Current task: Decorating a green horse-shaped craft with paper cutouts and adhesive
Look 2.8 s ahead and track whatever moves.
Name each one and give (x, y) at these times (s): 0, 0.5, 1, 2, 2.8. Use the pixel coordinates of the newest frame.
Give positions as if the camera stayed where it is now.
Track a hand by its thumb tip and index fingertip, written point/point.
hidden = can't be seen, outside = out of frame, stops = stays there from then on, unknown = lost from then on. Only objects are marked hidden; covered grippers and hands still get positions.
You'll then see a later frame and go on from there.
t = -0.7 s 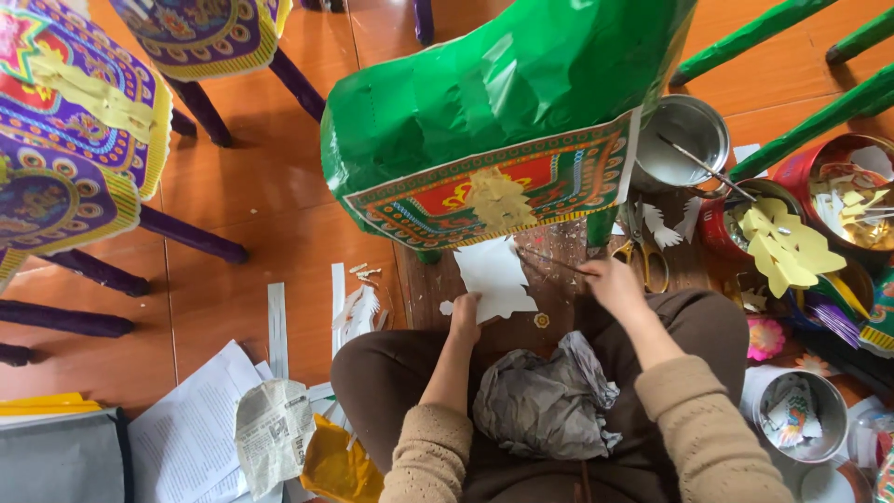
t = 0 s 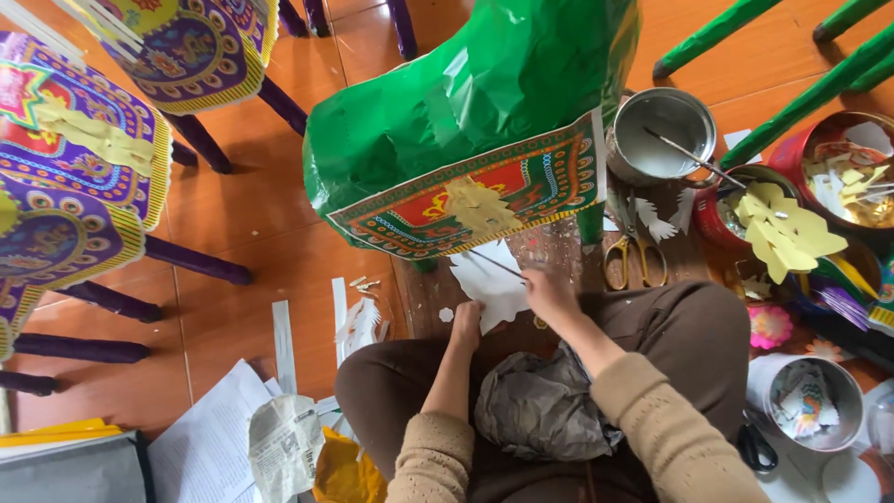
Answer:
white paper cutout: (490, 282) (497, 284) (496, 283) (505, 299) (389, 200)
thin glue brush: (499, 265) (570, 257) (553, 310) (693, 179) (693, 179)
left hand: (487, 328)/(488, 314) (484, 300)/(485, 303) (483, 297)/(473, 300) (488, 334)/(482, 314) (341, 210)/(319, 195)
right hand: (525, 282)/(520, 278) (572, 272)/(565, 267) (586, 331)/(580, 333) (590, 326)/(548, 285) (441, 131)/(425, 118)

